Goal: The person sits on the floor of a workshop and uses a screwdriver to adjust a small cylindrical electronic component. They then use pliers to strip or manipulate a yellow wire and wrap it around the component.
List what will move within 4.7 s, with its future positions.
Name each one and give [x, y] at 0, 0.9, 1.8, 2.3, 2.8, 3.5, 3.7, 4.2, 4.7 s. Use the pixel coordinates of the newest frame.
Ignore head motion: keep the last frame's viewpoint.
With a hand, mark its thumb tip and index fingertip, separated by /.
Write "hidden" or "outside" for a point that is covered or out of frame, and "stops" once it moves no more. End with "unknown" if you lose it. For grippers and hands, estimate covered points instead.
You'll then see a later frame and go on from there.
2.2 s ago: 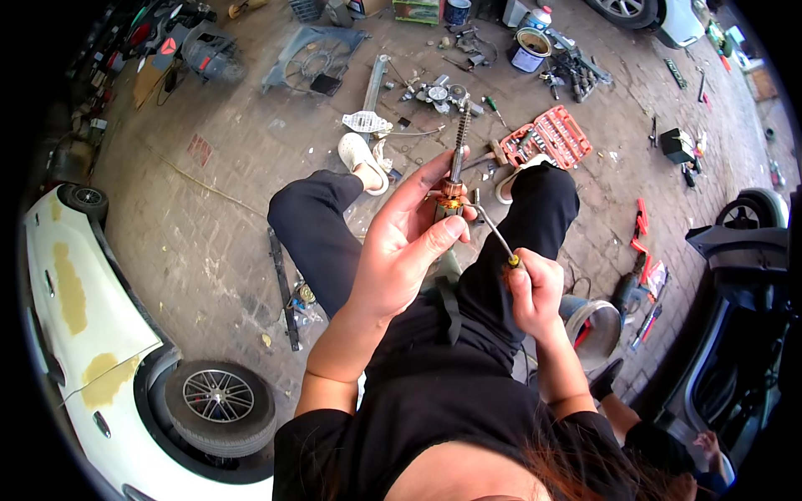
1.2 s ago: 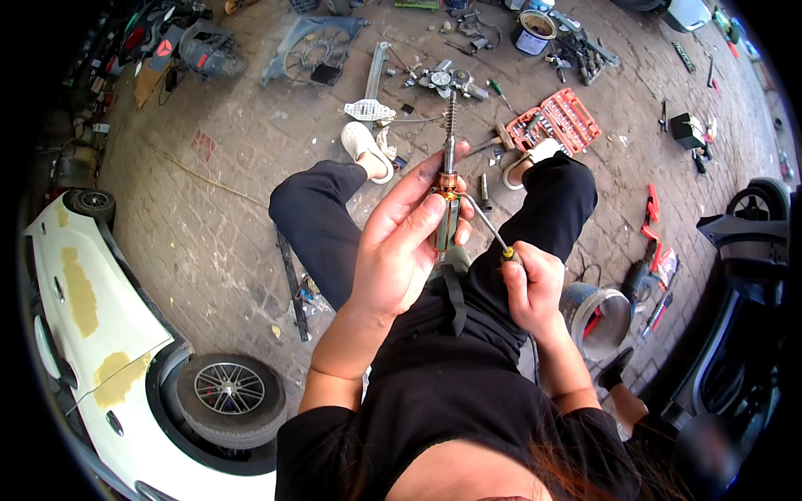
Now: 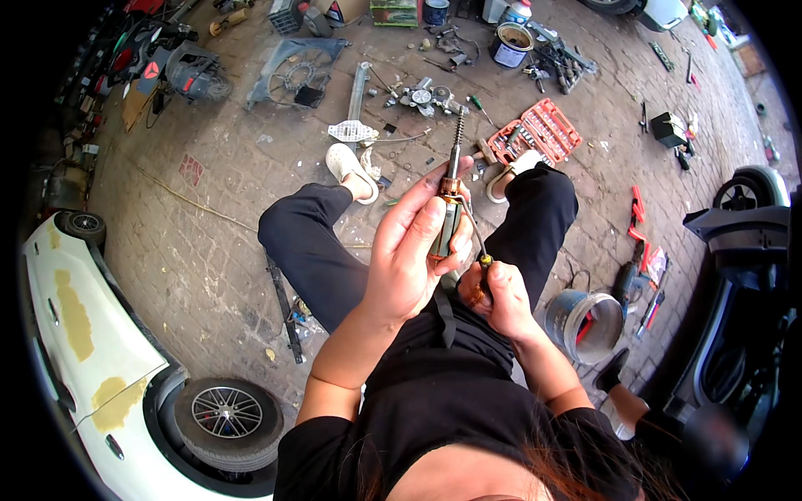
motor armature with worm shaft: [449, 195] [471, 200] [457, 189] [420, 173] [398, 181] [399, 191] [400, 195] stops
yellow and black screwdriver: [484, 256] [496, 251] [472, 246] [442, 182] [442, 164] stops
coil of copper wire: [475, 293] [498, 293] [476, 304] hidden hidden [426, 183] [422, 188] stops
left hand: [436, 197]/[466, 168] [460, 205]/[480, 167] [446, 188]/[468, 160] [409, 189]/[421, 150] [394, 191]/[396, 161] [397, 208]/[393, 174] [399, 212]/[396, 178] [403, 215]/[400, 179] [382, 203]/[395, 180]
right hand: [497, 265]/[478, 302] [502, 273]/[502, 296] [504, 254]/[493, 305] [470, 195]/[458, 221] [462, 189]/[458, 209] [414, 195]/[410, 188] [411, 203]/[409, 196] [412, 208]/[413, 206] [414, 200]/[410, 198]

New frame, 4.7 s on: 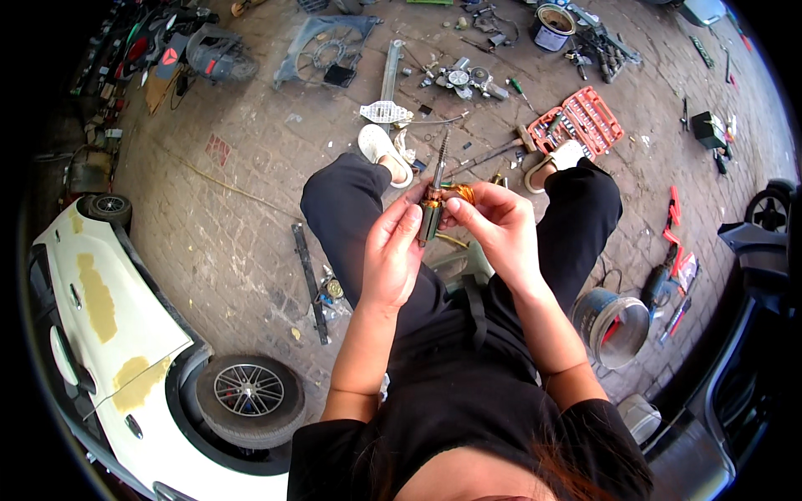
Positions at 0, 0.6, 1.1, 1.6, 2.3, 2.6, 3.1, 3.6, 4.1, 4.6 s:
motor armature with worm shaft: [434, 200] [438, 205] [407, 192] [448, 193] [449, 217] hidden hidden hidden hidden hidden
coil of copper wire: [461, 193] [463, 201] [511, 200] [507, 178] [505, 177] [498, 192] [486, 192] [462, 220] [460, 225] [462, 231]
left hand: [417, 207]/[432, 180] [431, 217]/[433, 186] [400, 199]/[410, 174] [454, 212]/[459, 204] [452, 204]/[462, 208] [457, 206]/[467, 210] [443, 219]/[449, 223] [428, 232]/[434, 227] [429, 228]/[435, 222] [431, 229]/[440, 223]
right hand: [453, 205]/[448, 201] [448, 217]/[454, 213] [506, 211]/[505, 211] [507, 203]/[507, 199] [522, 174]/[510, 170] [521, 184]/[498, 183] [481, 203]/[472, 191] [461, 225]/[456, 230] [459, 238]/[454, 238] [463, 242]/[456, 246]

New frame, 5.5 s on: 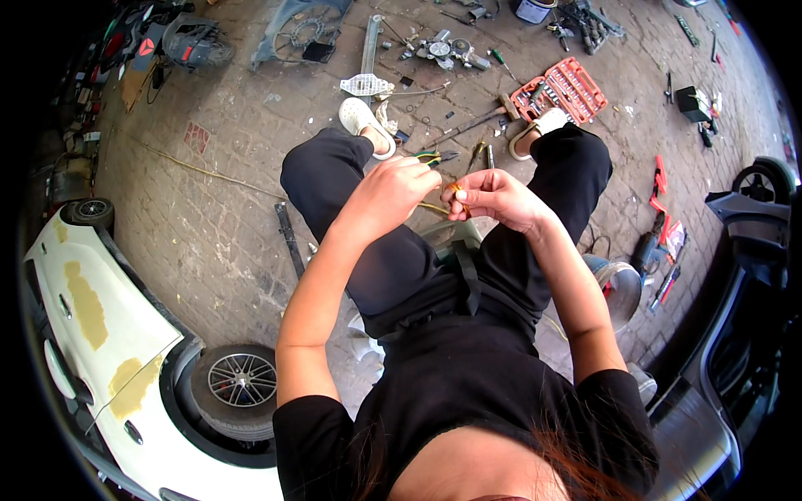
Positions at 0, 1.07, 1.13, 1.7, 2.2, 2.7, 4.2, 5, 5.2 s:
motor armature with worm shaft: hidden hidden hidden hidden [429, 159] [420, 201] [382, 180] [388, 177] [429, 167]
coil of copper wire: [455, 190] [461, 182] [461, 190] [495, 112] [451, 193] [546, 86] [661, 176] [724, 268] [670, 192]
left hand: [424, 189]/[430, 184] [451, 172]/[455, 178] [452, 174]/[456, 180] [454, 190]/[461, 195] [438, 189]/[433, 183] [410, 192]/[451, 206] [364, 185]/[392, 201] [401, 175]/[414, 174] [421, 167]/[438, 180]
right hand: [459, 194]/[448, 200] [473, 187]/[470, 182] [469, 192]/[465, 198] [505, 134]/[499, 120] [465, 190]/[455, 213] [574, 89]/[560, 75] [677, 197]/[688, 186] [732, 321]/[746, 254] [696, 203]/[682, 174]

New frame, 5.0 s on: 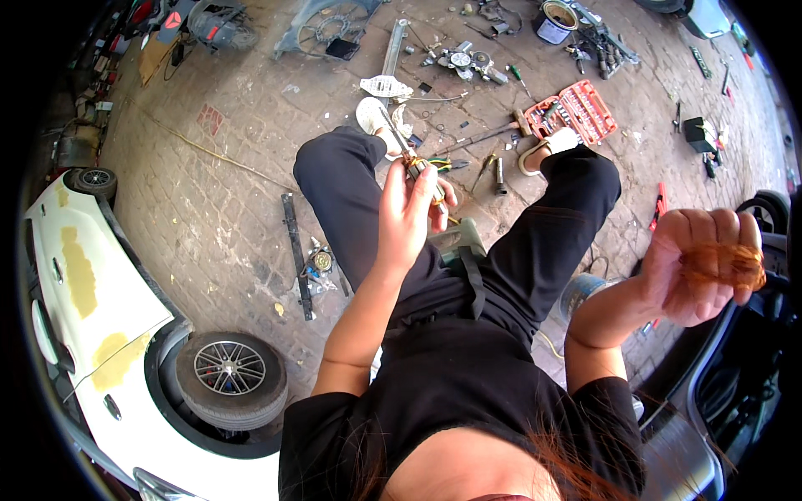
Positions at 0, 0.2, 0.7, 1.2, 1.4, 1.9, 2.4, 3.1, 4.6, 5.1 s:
motor armature with worm shaft: [416, 168] [449, 167] [452, 174] [456, 183] [456, 183] hidden hidden hidden hidden hidden
coil of copper wire: [723, 267] [679, 191] [567, 99] [622, 59] [644, 64] [688, 66] [554, 132] [496, 164] [515, 131] [496, 167]
left hand: [426, 168]/[437, 170] [440, 167]/[454, 182] [520, 173]/[528, 146] [469, 123]/[485, 141] [471, 130]/[479, 148] [459, 152]/[469, 163] [415, 122]/[427, 141] [447, 124]/[452, 148] [455, 133]/[462, 149] [453, 123]/[460, 137]
right hand: [731, 312]/[742, 255] [700, 200]/[689, 177] [622, 87]/[592, 107] [678, 58]/[652, 59] [695, 81]/[665, 48] [720, 92]/[707, 62] [557, 151]/[556, 143] [496, 171]/[498, 165] [508, 157]/[520, 136] [523, 171]/[503, 163]

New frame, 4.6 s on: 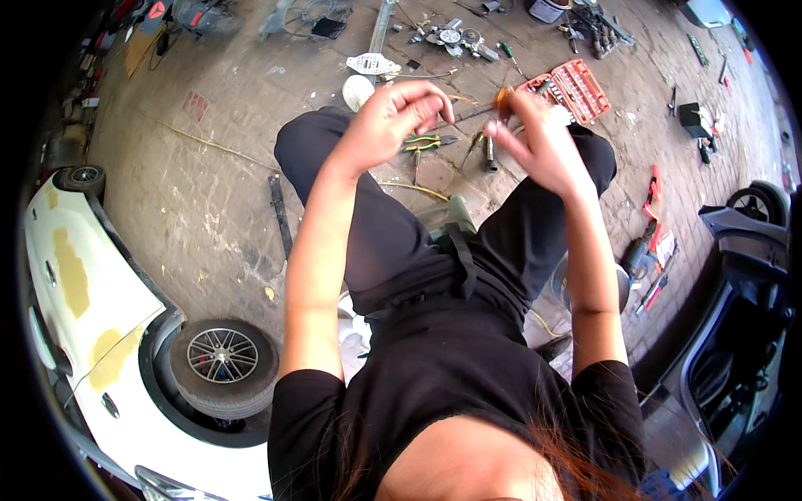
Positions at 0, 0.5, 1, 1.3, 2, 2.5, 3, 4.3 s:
coil of copper wire: [504, 101] [484, 137] [524, 128] [497, 95] [577, 93] [545, 94] [550, 95] [558, 76]
left hand: [440, 103]/[448, 120] [438, 93]/[446, 108] [456, 120]/[462, 129] [458, 114]/[465, 120] [485, 156]/[488, 165] [482, 164]/[484, 172] [471, 163]/[474, 175] [466, 189]/[467, 160]
right hand: [497, 128]/[509, 107] [512, 141]/[491, 134] [598, 112]/[536, 111] [498, 114]/[503, 104] [648, 120]/[573, 76] [583, 119]/[549, 86] [620, 137]/[552, 82] [607, 81]/[552, 60]

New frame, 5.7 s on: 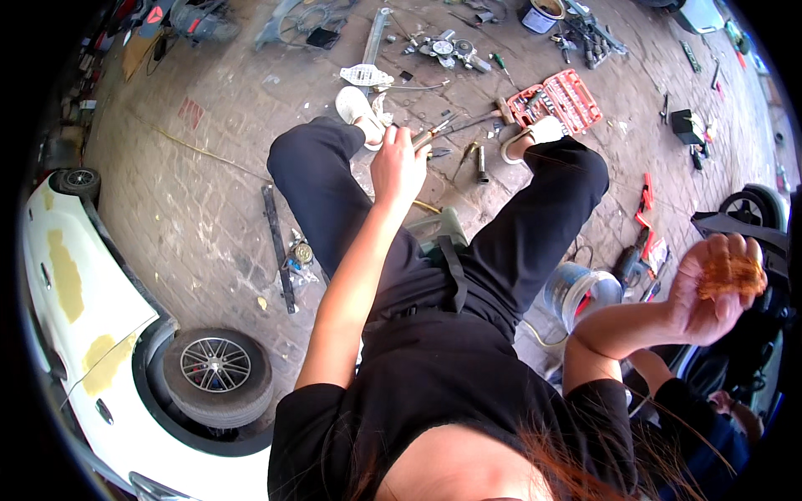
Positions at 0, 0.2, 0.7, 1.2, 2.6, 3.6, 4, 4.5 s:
motor armature with worm shaft: [426, 137] [409, 143] [318, 110] [389, 133] [423, 163] [389, 166] [393, 159] [385, 137]
coil of copper wire: [729, 278] [696, 182] [541, 187] [548, 89] [446, 183] [419, 185] [418, 185] [406, 168]
left hand: [423, 147]/[409, 137] [420, 149]/[415, 152] [317, 117]/[334, 114] [395, 147]/[391, 139] [428, 163]/[429, 171] [395, 162]/[402, 171] [397, 157]/[403, 166] [391, 137]/[394, 144]
right hand: [732, 307]/[755, 279] [716, 206]/[718, 184] [537, 207]/[546, 193] [536, 100]/[542, 93] [446, 190]/[438, 189] [425, 187]/[436, 182] [420, 190]/[429, 183] [425, 168]/[425, 174]

